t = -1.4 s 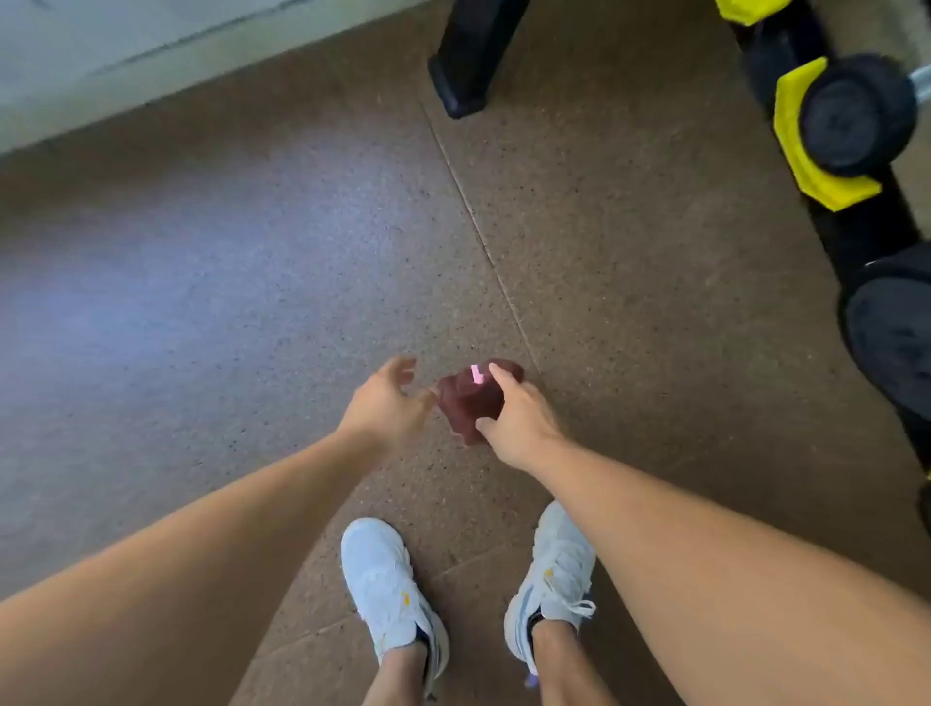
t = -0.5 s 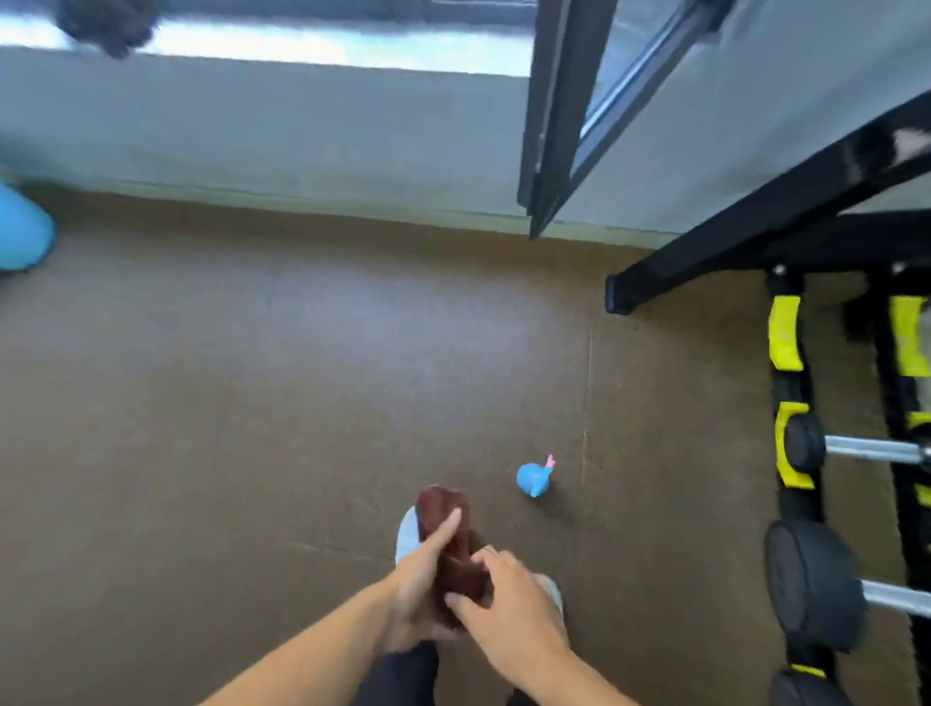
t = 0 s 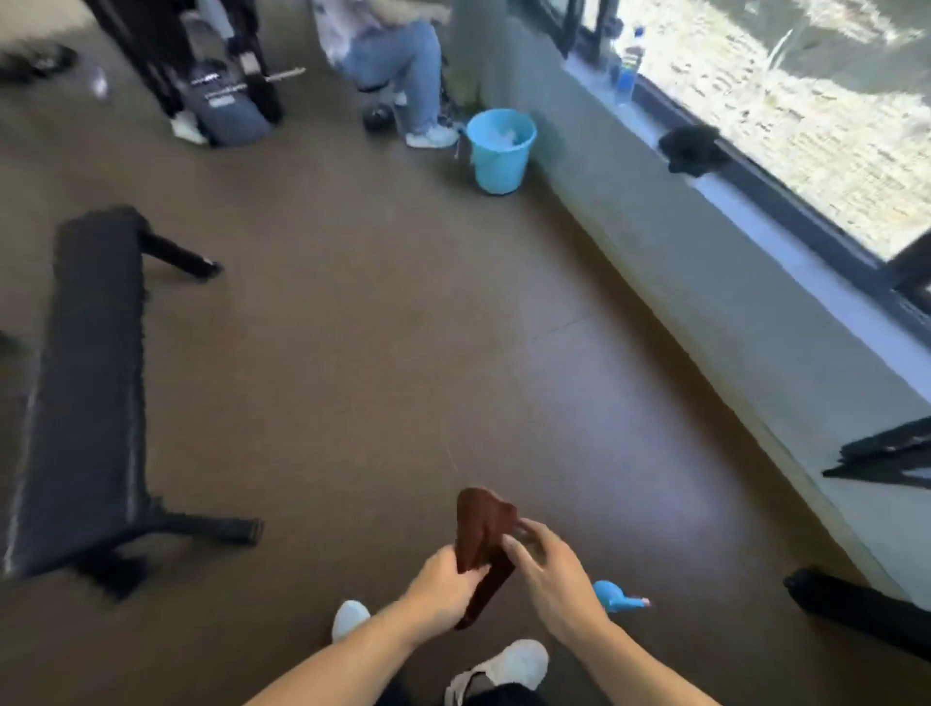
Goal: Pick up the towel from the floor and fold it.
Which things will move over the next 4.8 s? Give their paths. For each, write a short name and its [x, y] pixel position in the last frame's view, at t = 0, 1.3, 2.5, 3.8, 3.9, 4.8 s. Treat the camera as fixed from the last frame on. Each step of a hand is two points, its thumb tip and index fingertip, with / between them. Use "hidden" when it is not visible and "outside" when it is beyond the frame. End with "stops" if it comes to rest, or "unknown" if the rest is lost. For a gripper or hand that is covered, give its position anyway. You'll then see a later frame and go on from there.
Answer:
brown towel: [483, 549] outside outside outside outside outside
left hand: [490, 564]/[484, 562] outside outside outside outside outside
right hand: [500, 541]/[507, 526] outside outside outside outside outside

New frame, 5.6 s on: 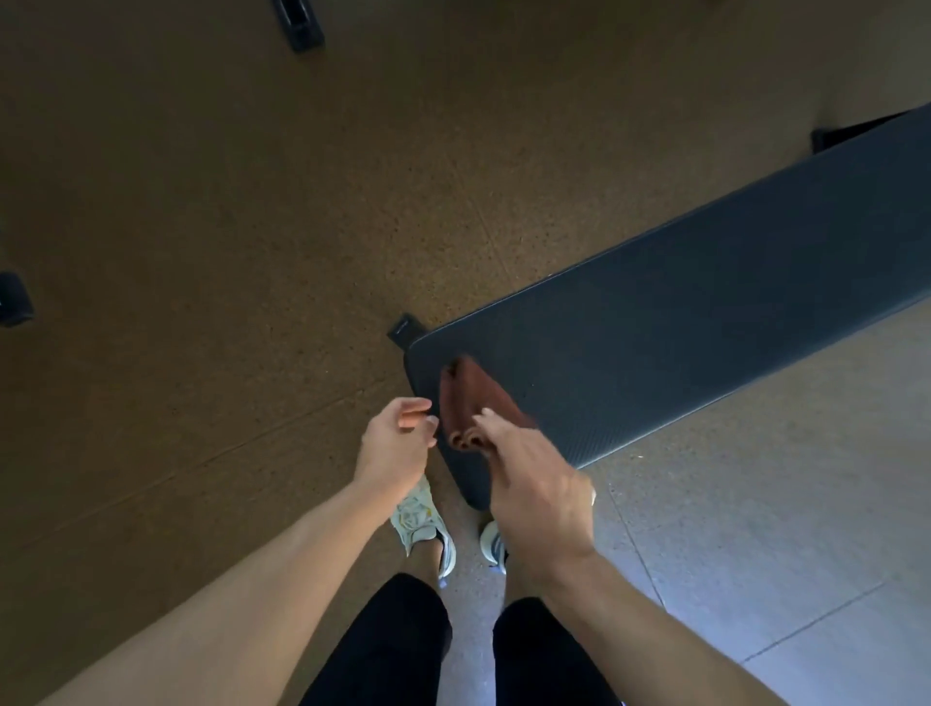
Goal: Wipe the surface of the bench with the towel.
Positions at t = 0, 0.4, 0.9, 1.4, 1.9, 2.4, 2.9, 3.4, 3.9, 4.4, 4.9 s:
brown towel: [480, 410] [476, 449] [458, 365] [486, 370] [552, 429] [556, 410] [474, 347] [490, 430] [590, 435] [631, 372] [600, 300]
left hand: [434, 421]/[434, 407] [419, 419]/[419, 403] [395, 369]/[386, 353] [429, 417]/[396, 343] [480, 439]/[401, 345] [476, 438]/[401, 345] [471, 512]/[377, 451] [469, 563]/[404, 527] [545, 496]/[500, 434] [589, 432]/[515, 343] [596, 425]/[519, 340]
right hand: [492, 461]/[477, 422] [432, 494]/[453, 446] [419, 406]/[417, 350] [454, 414]/[440, 360] [542, 484]/[516, 433] [550, 469]/[527, 407] [433, 378]/[424, 324] [457, 460]/[441, 407] [573, 473]/[556, 427] [617, 415]/[597, 361] [583, 338]/[562, 287]

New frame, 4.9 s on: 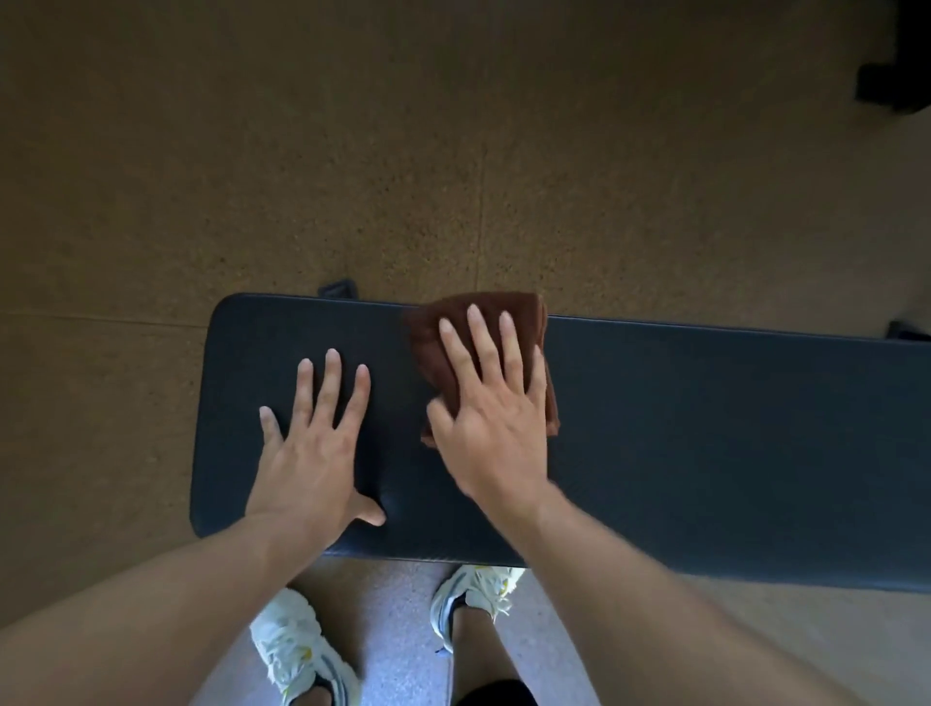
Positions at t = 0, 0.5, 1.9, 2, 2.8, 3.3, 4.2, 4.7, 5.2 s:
brown towel: [484, 367] [531, 340] [363, 347] [283, 393] [614, 353] [655, 447] [743, 403] [710, 373] [694, 568]
left hand: [397, 514]/[352, 359] [393, 512]/[349, 359] outside/[118, 637] outside/[124, 634] [487, 546]/[452, 450] [574, 527]/[553, 363] [575, 533]/[553, 369] [581, 527]/[537, 400] [479, 613]/[415, 533]
right hand: [437, 401]/[449, 325] [482, 353]/[503, 284] [310, 367]/[348, 298] [239, 429]/[232, 348] [569, 338]/[594, 278] [605, 461]/[622, 381] [699, 445]/[710, 365] [654, 372]/[700, 309] [669, 606]/[662, 523]

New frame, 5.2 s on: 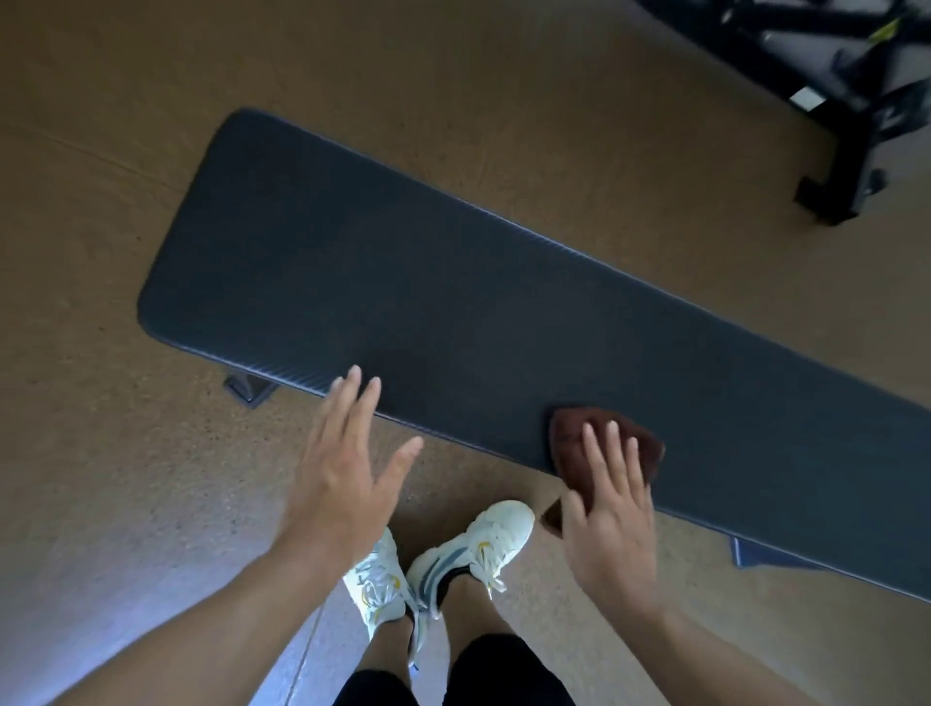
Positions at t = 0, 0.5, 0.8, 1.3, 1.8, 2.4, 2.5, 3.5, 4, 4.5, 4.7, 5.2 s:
brown towel: [599, 466] [402, 328] [702, 497] [760, 371] [776, 377] [773, 446] [769, 383] [555, 374] [852, 507] [852, 563] [875, 488] [885, 565]
left hand: [416, 434]/[369, 368] [412, 507]/[373, 439] [575, 495]/[572, 412] [697, 468]/[701, 336] [698, 469]/[700, 337] [695, 464]/[703, 340] [703, 461]/[705, 344] [487, 520]/[507, 440] [772, 501]/[800, 426] [842, 538]/[795, 395] [842, 539]/[799, 393] [825, 529]/[794, 389]
right hand: [571, 495]/[582, 428] [364, 365]/[347, 303] [669, 516]/[682, 456] [732, 371]/[750, 325] [752, 361]/[770, 322] [730, 441]/[752, 390] [729, 372]/[763, 330] [525, 402]/[511, 347] [825, 480]/[852, 451] [822, 600]/[829, 533] [845, 485]/[854, 434] [864, 605]/[853, 537]

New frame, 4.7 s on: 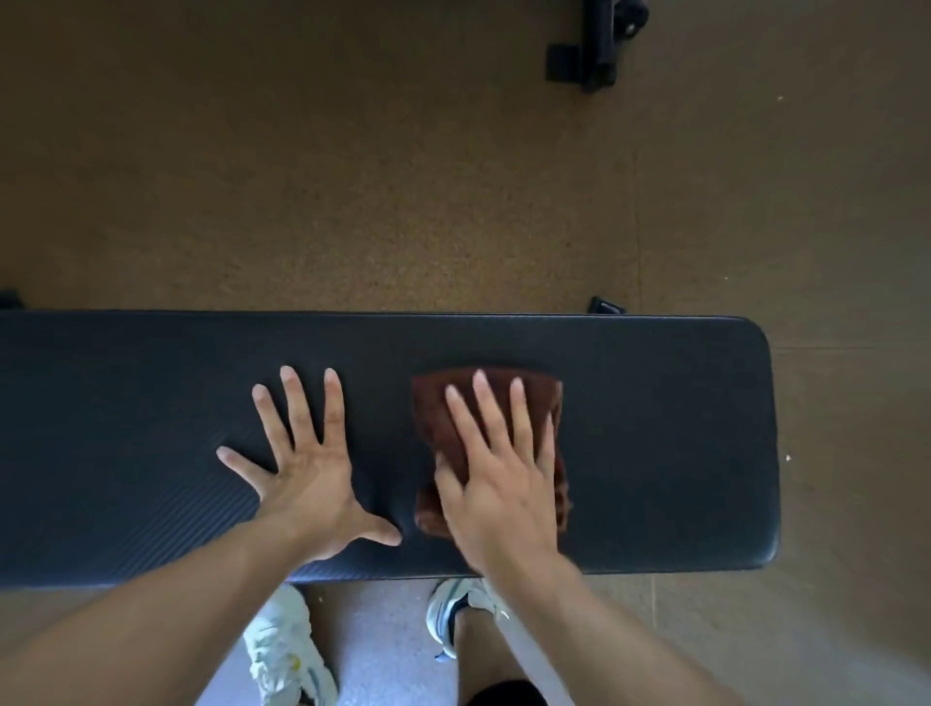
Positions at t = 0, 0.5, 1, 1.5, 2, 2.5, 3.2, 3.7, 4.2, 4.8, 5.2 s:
brown towel: [489, 451] [547, 542] [284, 414] [536, 527] [595, 549] [672, 414] [747, 398] [752, 419] [747, 406] [848, 400] [922, 224]
left hand: [414, 547]/[320, 373] [409, 535]/[312, 370] [247, 655]/[178, 590] [358, 646]/[331, 546] [508, 572]/[465, 454] [595, 509]/[560, 350] [642, 511]/[591, 341] [641, 507]/[592, 339] [629, 508]/[590, 342] [562, 681]/[543, 558] [630, 631]/[619, 518]
right hand: [441, 463]/[451, 389] [517, 608]/[508, 515] [232, 429]/[239, 354] [515, 522]/[539, 459] [560, 571]/[573, 499] [639, 424]/[652, 355] [734, 405]/[754, 350] [757, 378]/[779, 348] [727, 415]/[733, 359] outside/[919, 287] [928, 355]/[904, 280]

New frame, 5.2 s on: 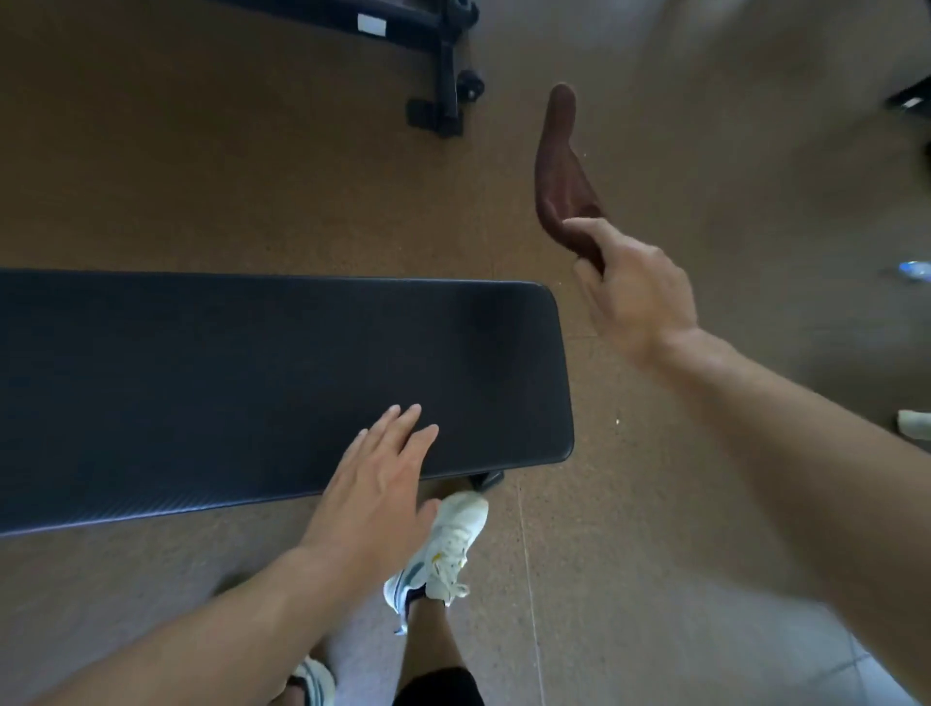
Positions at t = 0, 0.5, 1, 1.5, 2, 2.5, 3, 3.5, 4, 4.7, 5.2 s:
brown towel: [567, 182] [523, 367] [499, 379] [483, 339] [381, 322] [347, 398] [352, 357] [323, 326] [292, 399] [169, 380] [148, 365]
left hand: [446, 481]/[436, 402] [419, 443]/[409, 308] [436, 452]/[401, 314] [427, 453]/[406, 314] [313, 444]/[285, 349] [218, 460]/[196, 305] [213, 471]/[209, 312] [214, 469]/[209, 310] [205, 460]/[185, 319] outside outside
right hand: [585, 258]/[572, 218] [489, 356]/[515, 315] [468, 417]/[484, 365] [442, 322]/[461, 282] [330, 309]/[348, 283] [295, 389]/[343, 357] [298, 352]/[327, 364] [267, 314]/[297, 300] [222, 408]/[260, 365] [100, 400]/[157, 354] [89, 387]/[119, 333]

